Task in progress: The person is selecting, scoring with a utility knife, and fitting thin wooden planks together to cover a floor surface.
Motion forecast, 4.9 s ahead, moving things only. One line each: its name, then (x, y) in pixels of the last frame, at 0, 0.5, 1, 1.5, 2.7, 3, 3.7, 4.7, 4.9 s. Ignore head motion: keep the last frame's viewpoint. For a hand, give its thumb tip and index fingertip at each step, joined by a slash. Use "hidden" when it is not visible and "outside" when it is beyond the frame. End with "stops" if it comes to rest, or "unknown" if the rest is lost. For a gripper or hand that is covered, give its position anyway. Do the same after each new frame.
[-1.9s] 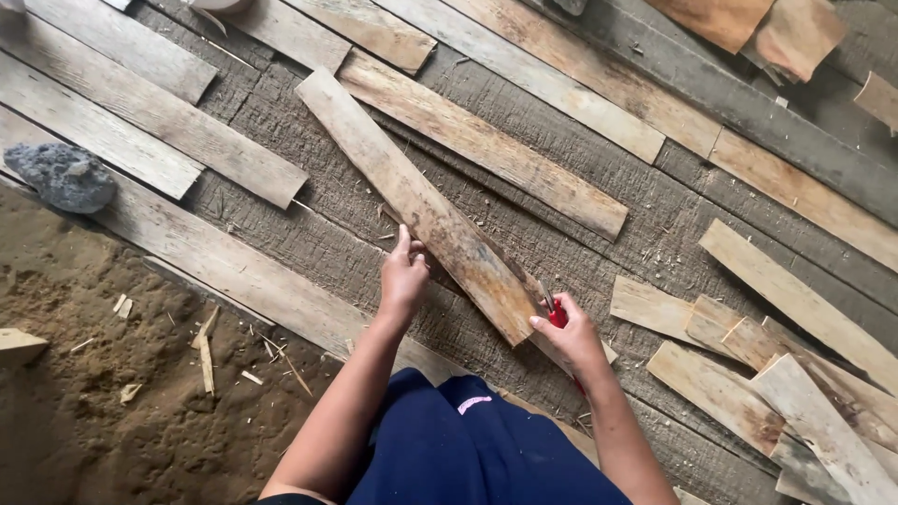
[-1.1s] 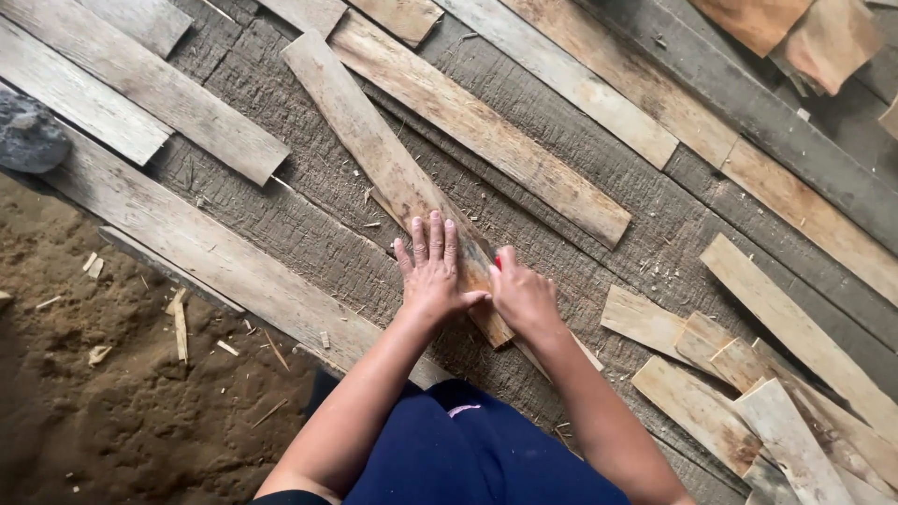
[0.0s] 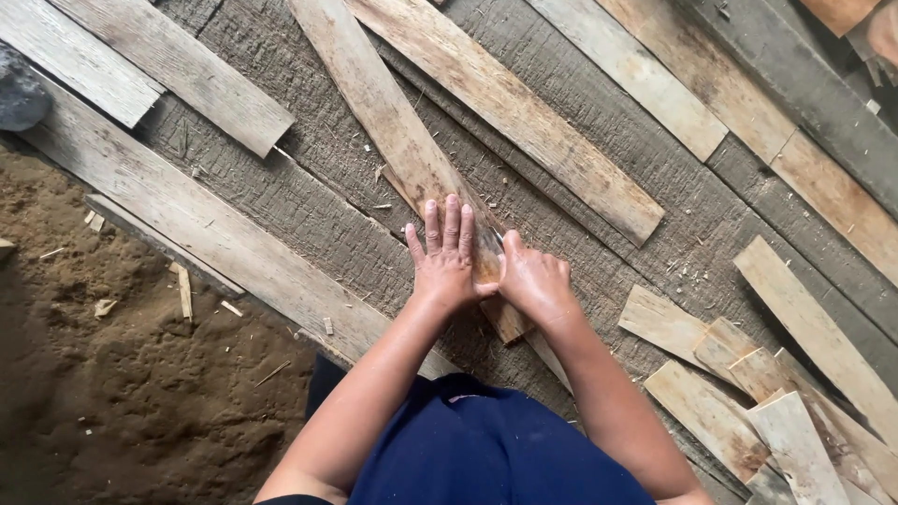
long pale plank with orange-stained end: (398, 146) (398, 146) (398, 146) (398, 146) (398, 146) (398, 146) (415, 183) (329, 214) (329, 227)
shorter tan plank with dark stain: (494, 275) (494, 275) (494, 275) (494, 275) (494, 275) (494, 275) (494, 275) (496, 270) (515, 280)
red utility knife: (502, 244) (510, 261) (525, 284) (531, 294) (549, 336) (569, 338) (597, 363) (552, 359) (564, 368)
left hand: (492, 288)/(463, 207) (499, 290)/(463, 206) (499, 292)/(463, 206) (499, 291)/(461, 205) (496, 291)/(460, 205) (500, 290)/(464, 205) (460, 275)/(497, 237) (458, 300)/(480, 236) (451, 297)/(469, 237)
right hand: (498, 260)/(509, 256) (508, 274)/(519, 271) (524, 298)/(532, 297) (530, 312)/(538, 310) (548, 353)/(554, 350) (556, 336)/(564, 332) (580, 353)/(590, 346) (547, 365)/(578, 332) (546, 375)/(582, 337)

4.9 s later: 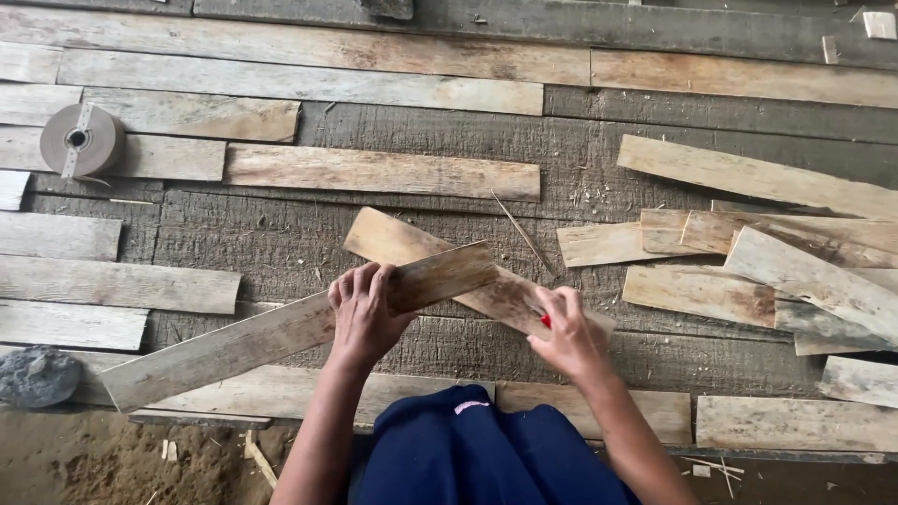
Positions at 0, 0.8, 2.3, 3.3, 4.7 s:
long pale plank with orange-stained end: (302, 325) (363, 314) (389, 280) (405, 263) (409, 273)
shorter tan plank with dark stain: (477, 281) (553, 295) (519, 313) (540, 306) (583, 253)
red utility knife: (544, 320) (618, 396) (558, 402) (581, 409) (613, 343)
left hand: (414, 319)/(393, 266) (466, 309)/(449, 261) (513, 279)/(505, 232) (478, 263)/(491, 218) (530, 268)/(534, 225)
right hand: (536, 335)/(540, 287) (584, 401)/(610, 359) (577, 393)/(564, 356) (568, 413)/(585, 369) (584, 341)/(625, 313)

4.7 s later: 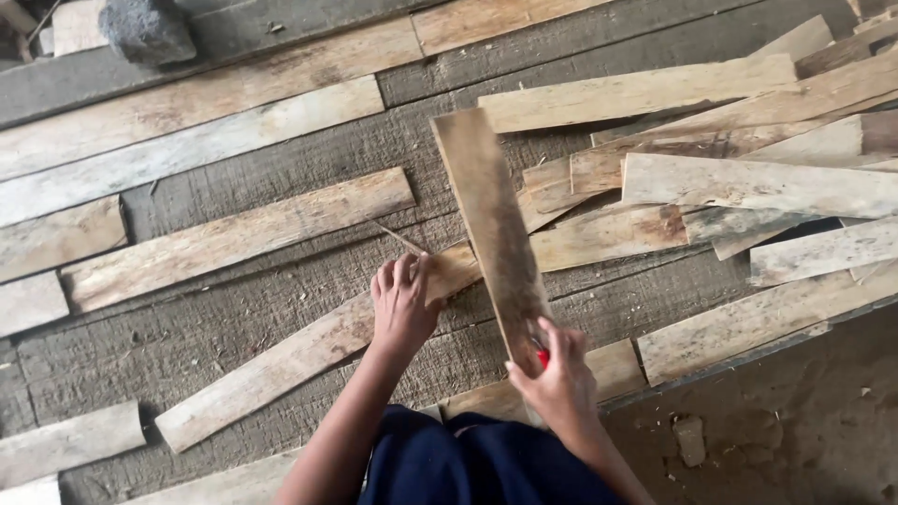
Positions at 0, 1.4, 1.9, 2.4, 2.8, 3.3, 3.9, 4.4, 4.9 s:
shorter tan plank with dark stain: (498, 252) (443, 249) (436, 245) (438, 244) (441, 257) (436, 254) stops
red utility knife: (543, 356) (485, 342) (481, 344) (481, 344) (531, 307) (479, 260) (474, 260) (481, 268) (488, 277)
left hand: (439, 300)/(426, 256) (459, 296)/(444, 258) (460, 298)/(454, 253) (465, 302)/(455, 255) (467, 306)/(453, 254) (454, 296)/(449, 250) (449, 293)/(452, 249) (455, 286)/(452, 247) (468, 299)/(452, 247)
right hand: (515, 361)/(546, 320) (468, 352)/(489, 310) (466, 349)/(487, 306) (462, 349)/(488, 303) (507, 300)/(523, 287) (478, 266)/(485, 258) (474, 261)/(483, 246) (489, 292)/(498, 271) (487, 272)/(493, 262)

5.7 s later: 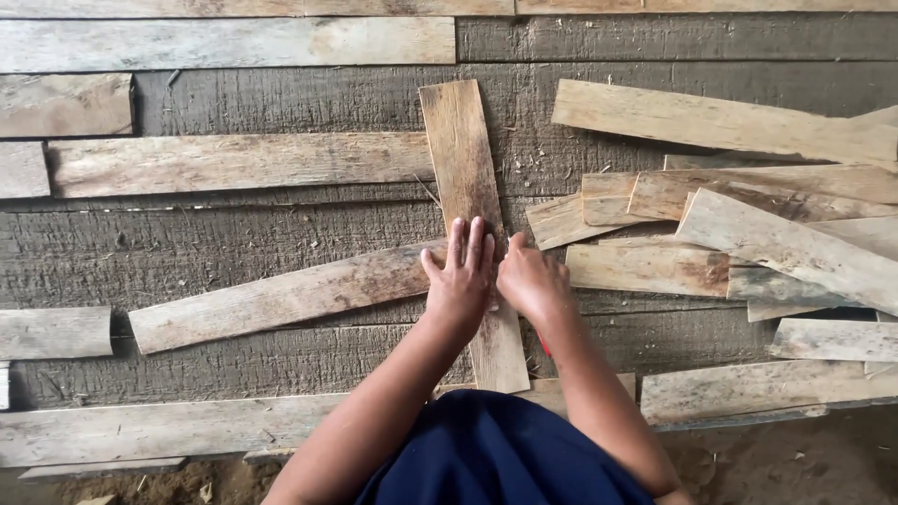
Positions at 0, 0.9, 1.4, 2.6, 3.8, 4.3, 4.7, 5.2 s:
long pale plank with orange-stained end: (312, 292) (312, 292) (312, 292) (312, 292) (331, 325) (291, 383) (315, 419) (237, 432)
shorter tan plank with dark stain: (474, 234) (475, 238) (476, 236) (478, 240) (572, 202) stops
red utility knife: (539, 331) (514, 251) (505, 250) (527, 344) (578, 303) (575, 308) (553, 366) (512, 298)
left hand: (478, 285)/(489, 239) (487, 284)/(489, 237) (480, 285)/(488, 237) (465, 279)/(478, 223) (448, 357)/(455, 295) (458, 374)/(459, 310) (453, 440)/(453, 360) (412, 389)/(394, 318)
right hand: (511, 262)/(521, 246) (514, 259)/(524, 250) (505, 256)/(518, 243) (508, 321)/(516, 319) (575, 264)/(572, 281) (547, 292)/(556, 302) (597, 299)/(565, 297) (478, 290)/(485, 298)

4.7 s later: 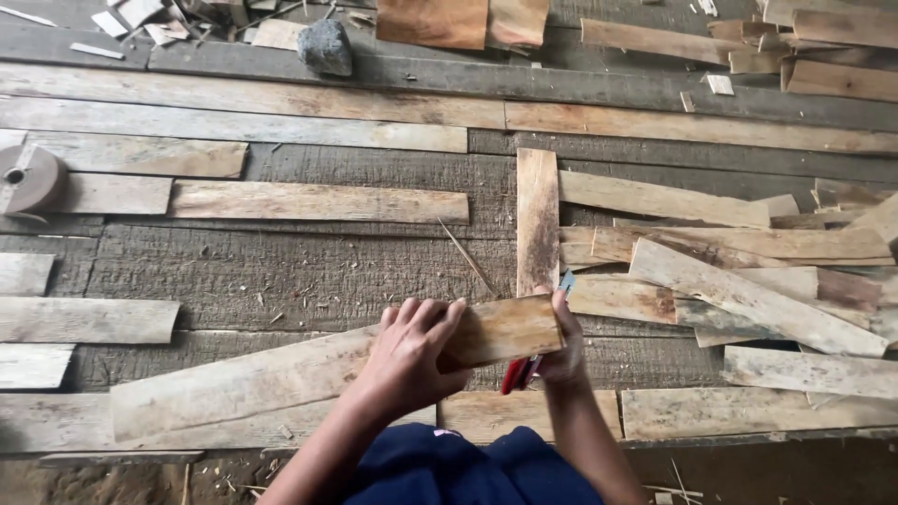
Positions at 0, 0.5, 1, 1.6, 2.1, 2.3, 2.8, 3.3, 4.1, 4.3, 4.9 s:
long pale plank with orange-stained end: (344, 368) (265, 394) (322, 330) (305, 334) (305, 334) (305, 334) (305, 334) (305, 334) (305, 334) (305, 334) (313, 336)
red utility knife: (533, 351) (498, 292) (523, 325) (476, 292) (475, 283) (475, 281) (501, 341) (503, 345) (470, 288) (496, 358) (496, 321)
left hand: (460, 378)/(461, 305) (420, 360)/(409, 300) (422, 327)/(417, 284) (461, 321)/(444, 277) (460, 317)/(443, 273) unknown
right hand: (560, 288)/(537, 294) (472, 285)/(478, 295) (512, 297)/(514, 299) (476, 297)/(479, 299) (473, 293)/(479, 295) (472, 290)/(478, 291) (473, 294)/(482, 294) (488, 314)/(497, 313) (472, 295)/(478, 295) (473, 311)/(480, 310) (472, 303)/(484, 288)

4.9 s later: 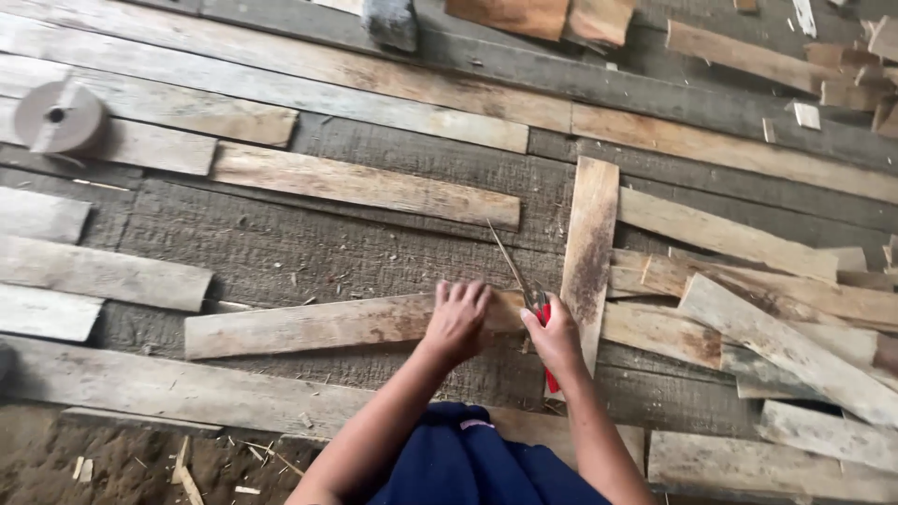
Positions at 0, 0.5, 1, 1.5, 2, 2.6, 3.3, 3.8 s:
long pale plank with orange-stained end: (356, 323) (396, 285) (334, 270) (258, 237) (242, 218) (243, 215) (175, 204) (148, 196)
red utility knife: (546, 337) (591, 340) (429, 290) (357, 254) (351, 247) (349, 248) (276, 237) (250, 230)
left hand: (484, 333)/(488, 289) (420, 320)/(419, 329) (330, 276)/(336, 287) (127, 271)/(119, 241) (95, 158)/(24, 129) (96, 149)/(18, 100) outside outside
right hand: (524, 315)/(537, 300) (576, 317)/(581, 301) (416, 317)/(416, 270) (349, 276)/(330, 234) (341, 267)/(327, 224) (342, 265)/(327, 223) (268, 249)/(257, 209) (243, 240)/(231, 202)

